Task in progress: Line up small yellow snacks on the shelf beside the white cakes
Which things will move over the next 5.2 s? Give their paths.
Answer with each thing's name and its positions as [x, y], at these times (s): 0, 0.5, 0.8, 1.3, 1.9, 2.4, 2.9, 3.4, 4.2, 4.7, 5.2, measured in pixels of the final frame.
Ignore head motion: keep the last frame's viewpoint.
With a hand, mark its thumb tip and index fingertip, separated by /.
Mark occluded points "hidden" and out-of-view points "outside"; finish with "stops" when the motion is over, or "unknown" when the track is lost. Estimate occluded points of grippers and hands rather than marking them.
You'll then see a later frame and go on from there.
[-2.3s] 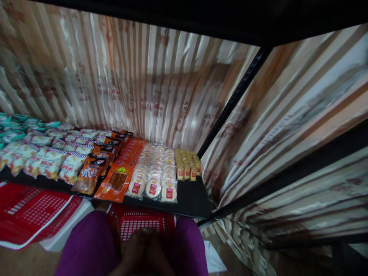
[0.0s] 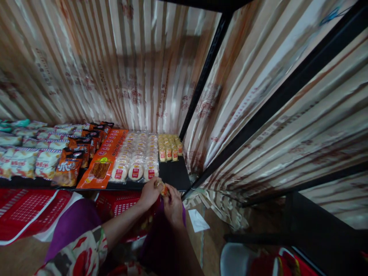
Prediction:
small yellow wrapped snack: [162, 188] [172, 180] [177, 174] [178, 169] [181, 164] [183, 162] [182, 158] [181, 154] stops
left hand: [160, 186]/[162, 183] [171, 178]/[172, 176] [175, 175]/[175, 171] [175, 170]/[177, 167] [178, 164]/[179, 160] [174, 162]/[177, 155] [175, 166]/[178, 158] stops
right hand: [168, 194]/[165, 185] [173, 186]/[174, 179] [177, 181]/[178, 175] [179, 178]/[182, 169] [181, 173]/[183, 166] [183, 167]/[186, 162] [182, 164]/[183, 161] [181, 159]/[181, 157] stops

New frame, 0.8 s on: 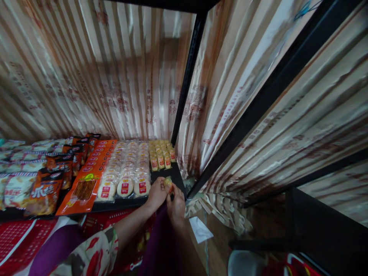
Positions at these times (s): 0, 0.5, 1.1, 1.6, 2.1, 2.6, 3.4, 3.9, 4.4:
small yellow wrapped snack: [169, 185] [171, 178] [174, 172] [175, 169] [174, 165] [173, 160] stops
left hand: [167, 186]/[167, 181] [167, 179]/[169, 175] [170, 172]/[172, 168] [165, 170]/[168, 162] [167, 174]/[170, 165] stops
right hand: [170, 193]/[171, 185] [172, 188]/[175, 178] [174, 182]/[175, 174] [175, 175]/[179, 169] [175, 171]/[176, 168] [174, 167]/[174, 164] stops

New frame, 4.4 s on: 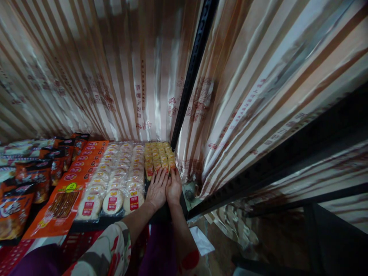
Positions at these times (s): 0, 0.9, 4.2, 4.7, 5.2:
left hand: [166, 185]/[168, 174] [168, 186]/[171, 176] [111, 263]/[110, 261] [106, 263]/[105, 265] [104, 274]/[103, 261]
right hand: [172, 178]/[172, 169] [174, 184]/[171, 173] [111, 269]/[108, 266] [117, 259]/[110, 256] unknown

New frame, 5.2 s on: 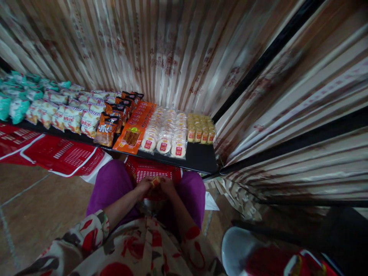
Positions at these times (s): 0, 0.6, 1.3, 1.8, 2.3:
small yellow wrapped snack: [155, 182] [165, 182] [183, 178] [195, 172] [197, 167]
left hand: [156, 185]/[154, 180] [164, 188]/[162, 180] [184, 186]/[180, 179] [191, 181]/[192, 174] [194, 172]/[195, 168]

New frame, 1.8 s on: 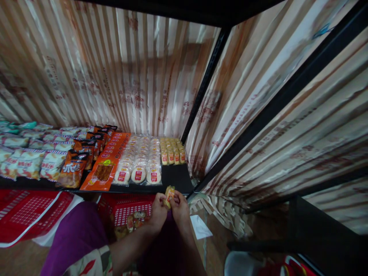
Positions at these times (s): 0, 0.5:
left hand: [167, 207]/[166, 200] [169, 196]/[169, 192]

